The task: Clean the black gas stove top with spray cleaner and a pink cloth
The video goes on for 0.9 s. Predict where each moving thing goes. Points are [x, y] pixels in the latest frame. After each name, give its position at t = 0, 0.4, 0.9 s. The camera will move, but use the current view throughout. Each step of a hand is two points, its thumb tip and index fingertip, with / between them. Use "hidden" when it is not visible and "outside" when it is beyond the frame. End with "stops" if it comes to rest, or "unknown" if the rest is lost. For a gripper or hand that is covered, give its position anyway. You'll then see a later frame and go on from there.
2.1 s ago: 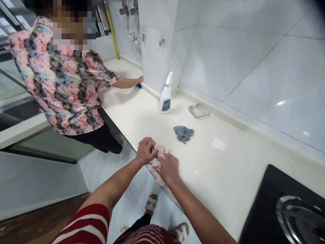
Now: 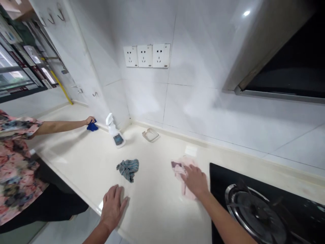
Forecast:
pink cloth: [185, 175] [194, 152] [163, 176]
right hand: [182, 174]/[184, 167] [183, 147]/[188, 143] [157, 172]/[158, 169]

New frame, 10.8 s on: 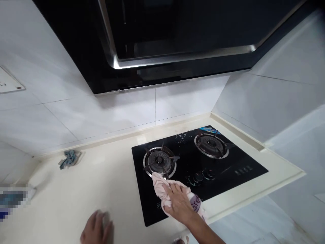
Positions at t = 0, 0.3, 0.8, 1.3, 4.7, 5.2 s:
pink cloth: [175, 195] [181, 198] [187, 183] [185, 177] [220, 167] [210, 162]
right hand: [169, 208]/[163, 187] [175, 206]/[171, 193] [179, 173]/[182, 164] [177, 166]/[179, 160] [216, 163]/[210, 161] [202, 171]/[198, 173]

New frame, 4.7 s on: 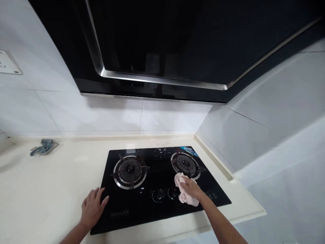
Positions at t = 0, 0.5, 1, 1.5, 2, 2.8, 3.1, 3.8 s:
pink cloth: [186, 189] [177, 181] [168, 178] [165, 174] [158, 163] [167, 159] [155, 162] [154, 163]
right hand: [182, 184]/[178, 181] [167, 188]/[163, 190] [163, 178]/[157, 175] [161, 174]/[157, 177] [150, 159]/[147, 155] [161, 156]/[160, 150] [146, 160]/[144, 156] [145, 150]/[143, 147]

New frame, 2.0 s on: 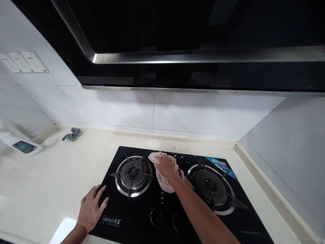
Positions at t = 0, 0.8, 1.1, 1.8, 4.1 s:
pink cloth: [167, 171] [180, 169] [164, 169] [162, 169] [158, 158]
right hand: [158, 164]/[155, 158] [173, 163]/[173, 155] [152, 164]/[152, 158] [153, 153]/[152, 148] [160, 159]/[157, 155]

